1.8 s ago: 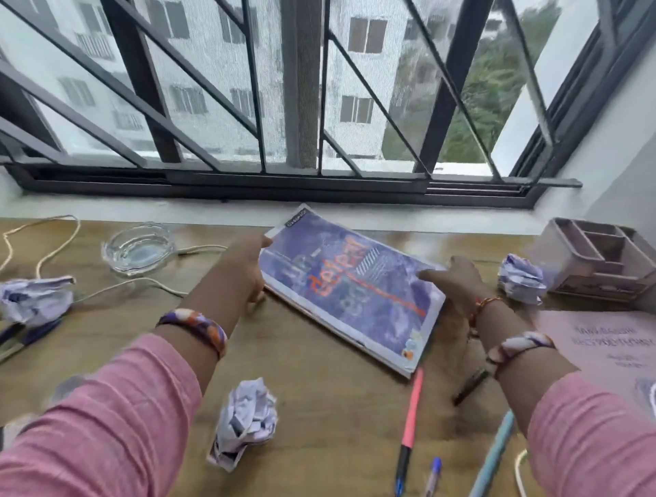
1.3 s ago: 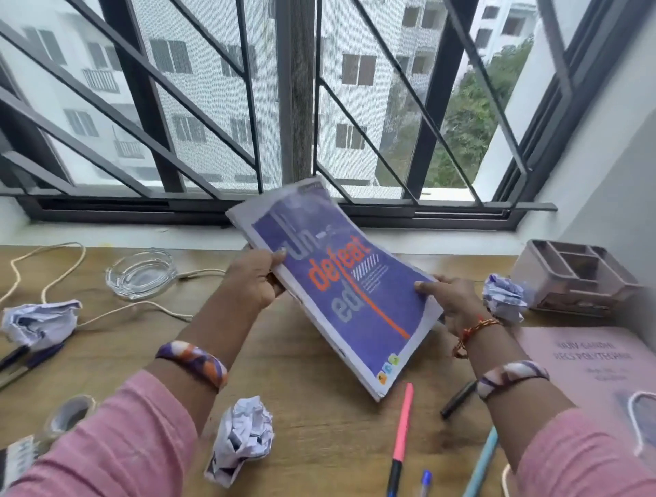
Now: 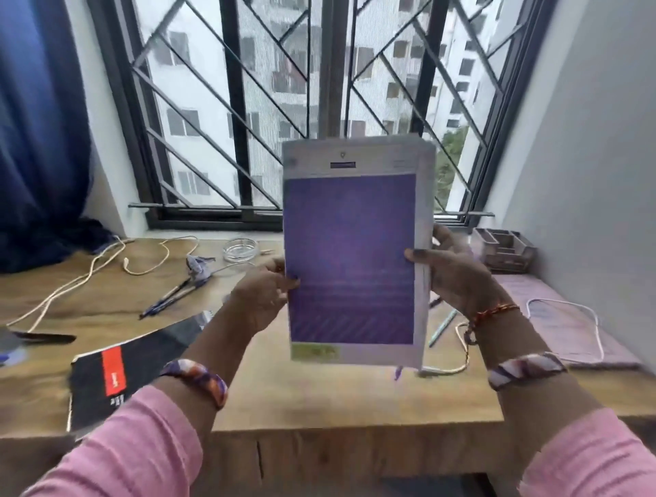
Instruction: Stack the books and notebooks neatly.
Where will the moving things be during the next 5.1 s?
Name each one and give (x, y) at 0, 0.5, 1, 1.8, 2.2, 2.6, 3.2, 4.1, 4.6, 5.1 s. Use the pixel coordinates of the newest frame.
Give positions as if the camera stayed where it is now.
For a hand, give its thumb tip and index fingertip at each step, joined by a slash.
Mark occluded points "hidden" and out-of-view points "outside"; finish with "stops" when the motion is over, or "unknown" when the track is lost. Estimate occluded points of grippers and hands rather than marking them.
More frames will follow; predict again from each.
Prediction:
purple book: (356, 253) (366, 312) (376, 371) (327, 397) (322, 340) (325, 339) (318, 337) (327, 318) stops
crumpled paper ball: (324, 307) (324, 307) (324, 307) (324, 307) (312, 272) (315, 264) stops

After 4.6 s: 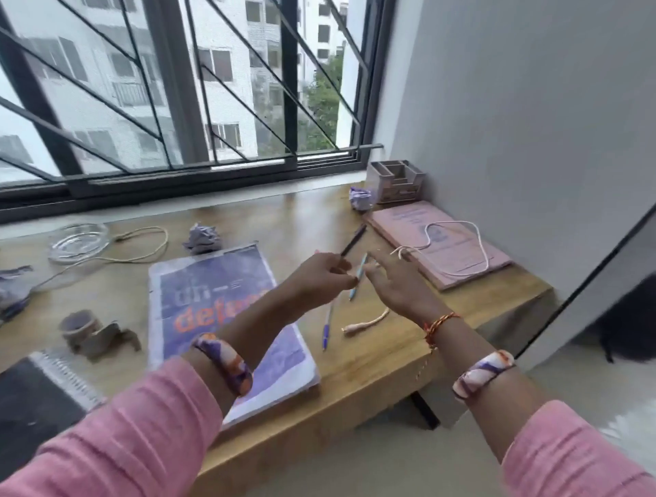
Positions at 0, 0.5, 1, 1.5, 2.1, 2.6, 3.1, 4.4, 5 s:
pink record book: (437, 241) (437, 241) (429, 247) (423, 246) (445, 237) (400, 186) (211, 273) (197, 345) (197, 345)
black spiral notepad: (36, 410) (36, 410) (36, 410) (36, 410) (36, 410) (36, 410) (36, 410) (36, 410) outside
white charging cable: (430, 234) (430, 234) (417, 243) (329, 247) (331, 237) stops
crumpled paper ball: (361, 199) (361, 199) (361, 199) (331, 178) (318, 184) stops
left hand: (352, 280)/(350, 270) (420, 254)/(424, 233) (401, 250)/(410, 250) (345, 234)/(342, 224) (418, 255)/(415, 250) (349, 231)/(358, 214) (147, 325)/(160, 307) (64, 363)/(49, 346) outside
right hand: (365, 266)/(364, 253) (484, 260)/(484, 252) (497, 260)/(502, 258) (449, 263)/(472, 264) (497, 246)/(508, 248) (466, 217)/(466, 214) (284, 289)/(284, 286) (182, 375)/(199, 345) (41, 428)/(50, 417)

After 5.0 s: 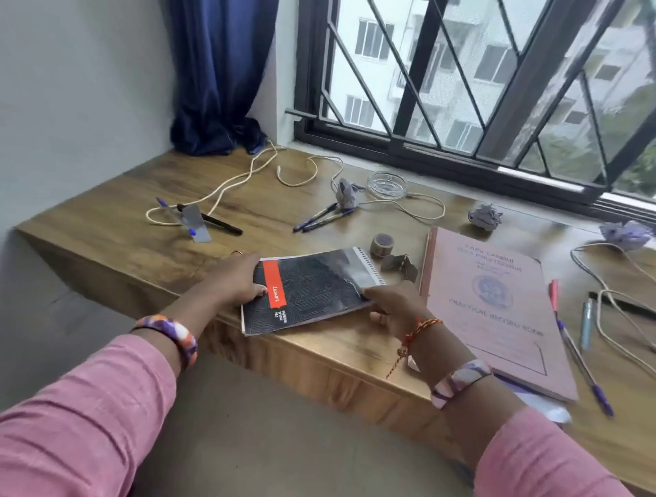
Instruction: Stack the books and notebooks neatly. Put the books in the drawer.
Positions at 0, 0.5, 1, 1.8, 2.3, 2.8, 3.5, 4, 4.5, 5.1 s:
purple book: (533, 404) (533, 404) (533, 404) (533, 404) (533, 404) (489, 380) (485, 369) (475, 365) stops
pink record book: (492, 302) (492, 302) (492, 302) (492, 302) (492, 302) (523, 328) (511, 315) stops
black spiral notepad: (311, 289) (380, 221) (500, 273) (464, 275) (467, 274) (468, 277) (462, 268) stops
wooden drawer: (451, 436) (451, 436) (451, 436) (451, 436) (451, 436) (451, 436) (451, 436) (451, 436) (451, 436) outside
left hand: (266, 284)/(259, 255) (346, 208)/(357, 210) (456, 271)/(464, 264) (463, 274)/(439, 267) (466, 308)/(433, 273) (448, 391)/(437, 290) (446, 369)/(432, 281) (430, 382)/(431, 339) (396, 420)/(415, 448) (385, 430)/(420, 433)
right hand: (358, 293)/(364, 290) (448, 189)/(443, 180) (521, 284)/(515, 271) (485, 287)/(504, 281) (507, 317)/(528, 305) (490, 371)/(520, 338) (501, 387)/(522, 340) (528, 426)/(556, 397) outside outside

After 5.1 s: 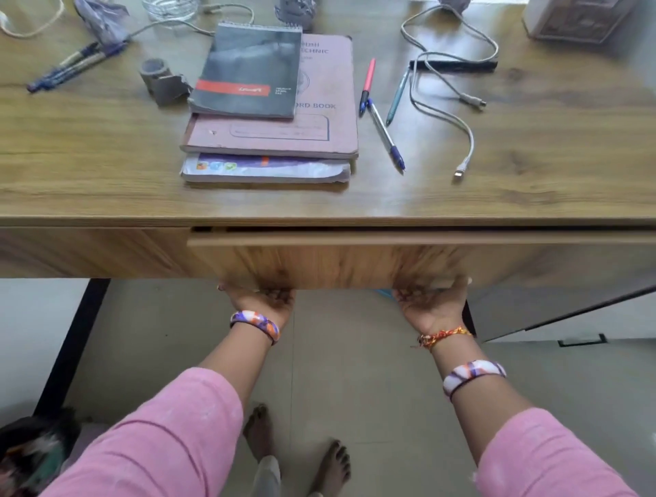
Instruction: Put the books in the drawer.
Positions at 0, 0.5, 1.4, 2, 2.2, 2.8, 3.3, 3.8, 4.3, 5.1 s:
purple book: (266, 168) (266, 168) (266, 168) (266, 168) (266, 168) (266, 168) (266, 168) (280, 206) (303, 288) outside
pink record book: (308, 108) (308, 108) (308, 108) (308, 108) (308, 108) (308, 108) (308, 108) (308, 132) (319, 195) (443, 471)
black spiral notepad: (249, 70) (249, 70) (249, 70) (249, 70) (249, 70) (249, 70) (249, 70) (247, 95) (240, 159) (339, 404)
wooden drawer: (430, 261) (457, 297) (454, 358) (467, 454) (468, 442) (474, 395) stops
left hand: (223, 272)/(274, 266) (349, 327)/(359, 356) (385, 459)/(344, 455) outside outside outside (193, 119)/(182, 133) (193, 176)/(186, 195) (184, 193)/(209, 247) (275, 436)/(285, 475)
right hand: (467, 274)/(412, 271) (509, 313)/(554, 312) (441, 461)/(454, 446) outside outside outside (354, 150)/(362, 141) (340, 184)/(348, 175) (336, 196)/(376, 219) outside

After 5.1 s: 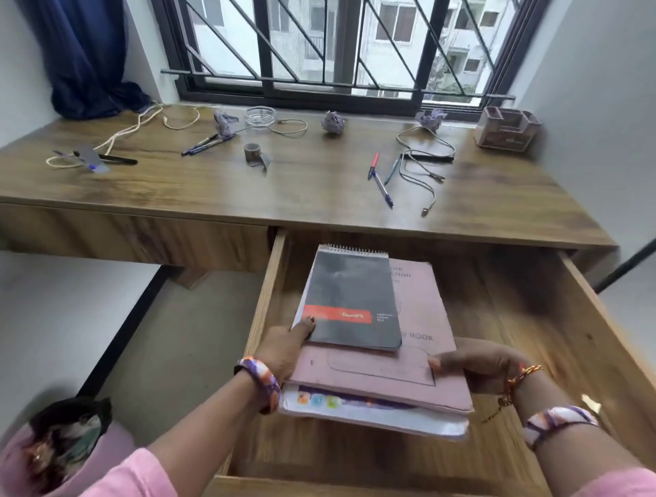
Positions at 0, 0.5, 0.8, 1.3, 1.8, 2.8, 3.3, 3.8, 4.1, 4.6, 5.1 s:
purple book: (371, 415) (344, 417) (343, 416) (337, 370) (338, 330) (347, 381) (363, 397) (377, 434) (377, 434) (377, 434) hidden
pink record book: (405, 338) (380, 344) (374, 333) (363, 310) (362, 285) (365, 320) (371, 327) (394, 349) stops
black spiral notepad: (351, 298) (331, 314) (328, 314) (321, 290) (319, 263) (322, 295) (325, 306) (345, 317) (345, 317) (345, 317) hidden
wooden drawer: (441, 369) (441, 369) (441, 369) (441, 369) (441, 369) (441, 369) (441, 369) (430, 356) (425, 337) (419, 307) (418, 283)
left hand: (315, 317)/(318, 341) (303, 337)/(289, 353) (347, 389)/(307, 320) (301, 360)/(321, 312) (309, 340)/(312, 278) (319, 384)/(311, 318) (368, 443)/(357, 363) outside/(365, 475) (385, 456)/(366, 433) (378, 366)/(377, 350) (374, 295)/(393, 222)
right hand: (434, 383)/(407, 368) (385, 378)/(391, 363) (374, 437)/(390, 338) (363, 374)/(369, 323) (362, 334)/(364, 303) (362, 386)/(372, 344) (368, 392)/(374, 352) outside/(435, 468) (435, 457)/(416, 421) (417, 349)/(405, 345) (405, 286)/(392, 237)

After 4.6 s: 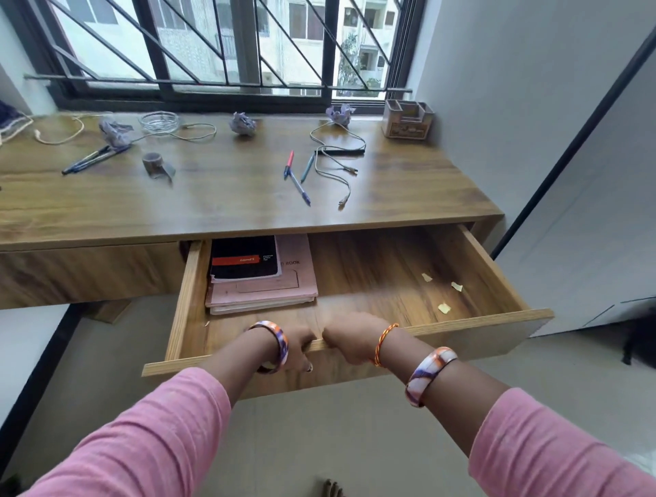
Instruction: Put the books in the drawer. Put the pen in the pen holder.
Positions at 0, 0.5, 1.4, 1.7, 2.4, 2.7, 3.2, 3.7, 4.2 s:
wooden drawer: (348, 297) (345, 274) (351, 250) (348, 249) (348, 249) (348, 249) hidden hidden hidden
red pen: (288, 164) (288, 164) (288, 164) (288, 164) (288, 164) (288, 164) (283, 150) (338, 70) (426, 78)
light blue pen: (308, 167) (308, 167) (308, 167) (308, 167) (308, 167) (308, 167) (299, 156) (364, 102) (445, 73)
left hand: (311, 364)/(310, 349) (301, 294)/(309, 219) (282, 261)/(285, 234) (286, 262)/(286, 234) (285, 175)/(279, 179) (279, 163)/(274, 167) (277, 151)/(270, 155) (341, 59)/(337, 61) (428, 63)/(426, 68)
right hand: (343, 340)/(334, 338) (329, 280)/(309, 234) (325, 250)/(311, 234) (322, 245)/(312, 233) (296, 181)/(306, 183) (306, 169)/(306, 169) (303, 166)/(305, 163) (366, 102)/(363, 101) (458, 61)/(452, 61)

